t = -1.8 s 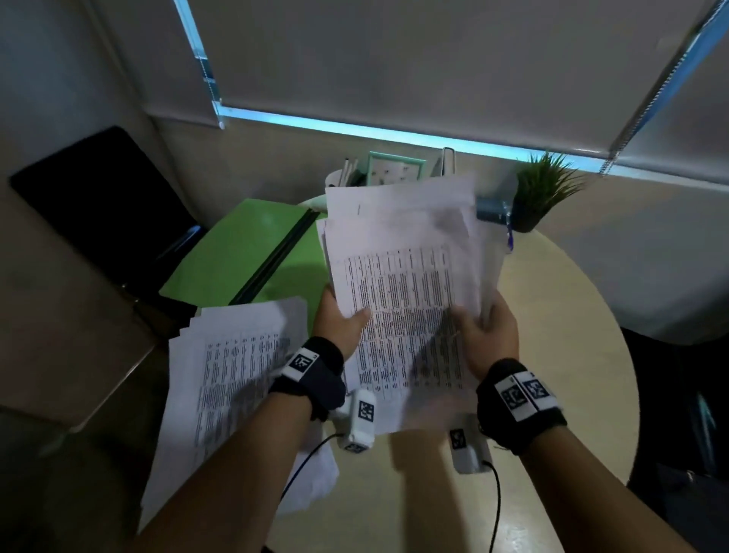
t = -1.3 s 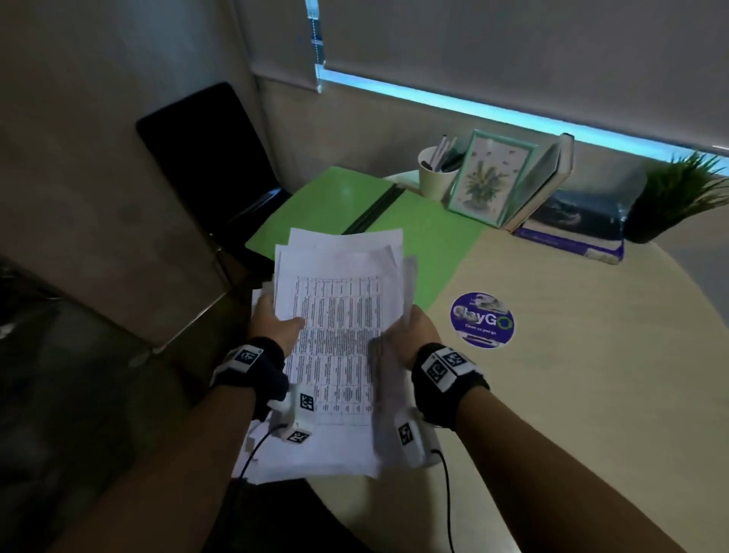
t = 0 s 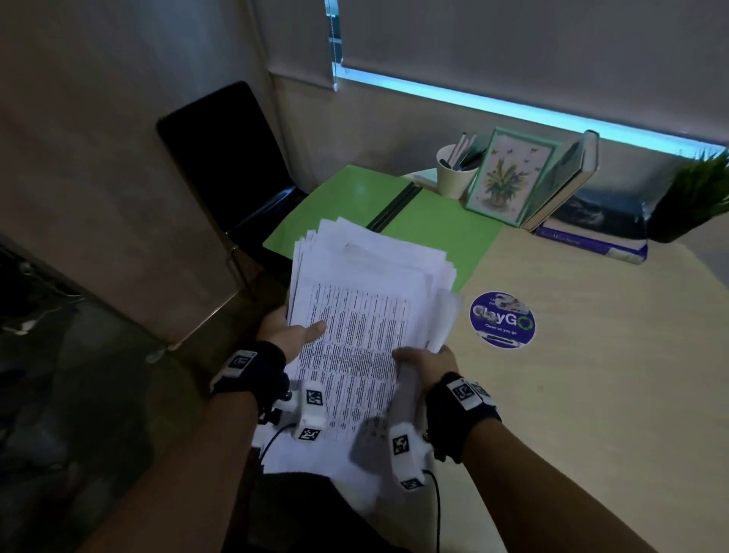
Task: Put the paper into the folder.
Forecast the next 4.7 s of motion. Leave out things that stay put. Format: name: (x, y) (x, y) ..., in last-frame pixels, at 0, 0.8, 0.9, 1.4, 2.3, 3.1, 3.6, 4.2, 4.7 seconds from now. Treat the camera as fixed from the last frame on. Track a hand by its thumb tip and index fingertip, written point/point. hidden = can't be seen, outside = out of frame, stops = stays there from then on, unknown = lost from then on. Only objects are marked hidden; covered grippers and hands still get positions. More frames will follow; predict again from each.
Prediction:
stack of printed papers: (359, 348) (620, 321) (627, 310) (625, 321) (684, 287) (672, 297) (626, 336) (646, 280) (647, 312)
left hand: (323, 325)/(308, 314) (573, 313)/(559, 295) (570, 300)/(556, 285) (582, 287)/(560, 257) (641, 248)/(614, 208) (631, 275)/(592, 241) (594, 323)/(532, 295) (579, 320)/(566, 303) (579, 323)/(559, 299)
right hand: (392, 356)/(408, 350) (649, 346)/(676, 343) (667, 336)/(696, 339) (669, 340)/(712, 329) outside outside (683, 363)/(693, 374) (678, 354)/(689, 352) (664, 366)/(714, 372)

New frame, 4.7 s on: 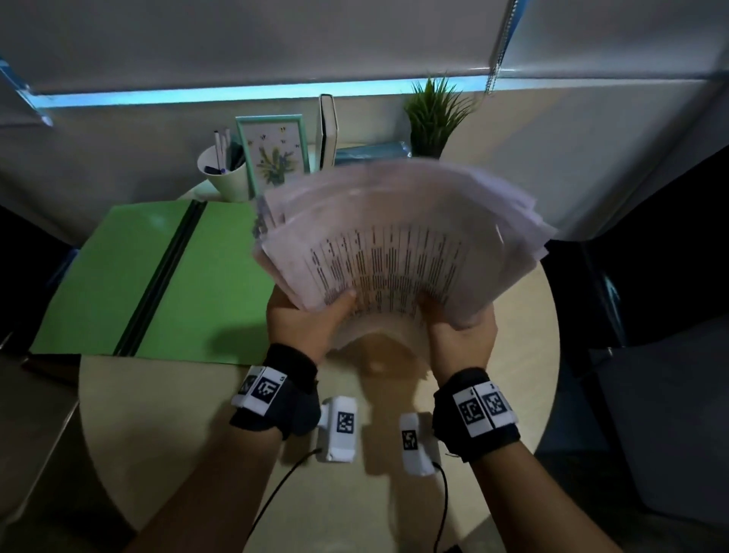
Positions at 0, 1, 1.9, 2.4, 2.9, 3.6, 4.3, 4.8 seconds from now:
stack of printed papers: (393, 257) (410, 226) (380, 281) (372, 340) (373, 350) (390, 341) (405, 337) (385, 359)
green folder: (160, 277) (160, 277) (160, 277) (160, 277) (160, 277) (170, 355) (229, 384) (236, 388)
left hand: (350, 293)/(329, 277) (353, 248)/(318, 229) (334, 297)/(312, 276) (330, 343)/(319, 321) (293, 346)/(289, 333) (262, 417)/(289, 392) (272, 414)/(287, 385) (263, 403)/(231, 363)
right hand: (423, 296)/(451, 286) (441, 265)/(474, 252) (390, 300)/(407, 290) (389, 351)/(412, 344) (390, 356)/(411, 350) (412, 352)/(431, 345) (418, 345)/(444, 344) (381, 380)/(415, 380)

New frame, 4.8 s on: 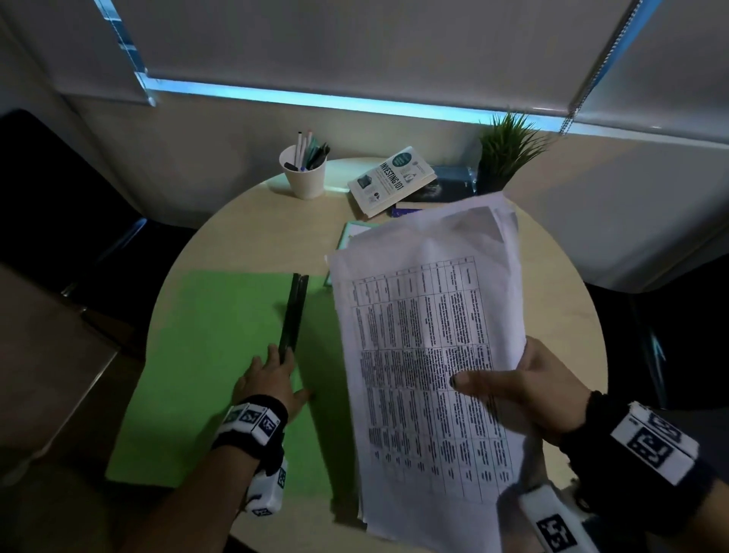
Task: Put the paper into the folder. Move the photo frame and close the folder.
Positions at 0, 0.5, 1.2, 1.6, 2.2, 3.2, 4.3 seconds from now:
stack of printed papers: (433, 371) (384, 366) (367, 388) (372, 393) (371, 375) stops
teal photo frame with flower picture: (351, 235) (351, 235) (351, 235) (351, 235) (354, 243) (317, 175) (321, 177)
left hand: (310, 389)/(285, 346) (285, 357)/(270, 363) (295, 377)/(295, 348) (296, 291)/(304, 285) (344, 266)/(321, 246) (306, 196)/(300, 175) (292, 225)/(267, 197)
right hand: (457, 385)/(495, 390) (416, 372)/(409, 347) (390, 375)/(423, 343) (404, 292)/(420, 287) (378, 267)/(384, 268) (344, 194)/(349, 183) (349, 223)/(367, 202)

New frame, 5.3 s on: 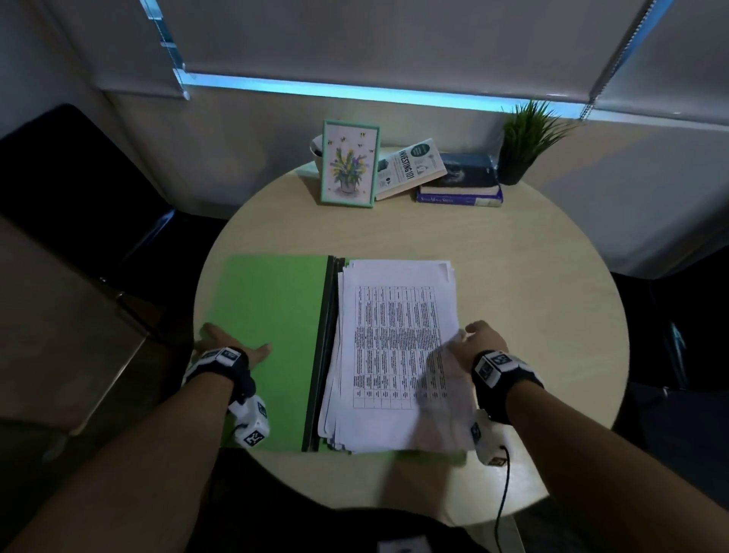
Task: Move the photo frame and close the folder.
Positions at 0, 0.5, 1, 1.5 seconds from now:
green folder: (313, 351) (332, 334) (356, 312) (401, 351)

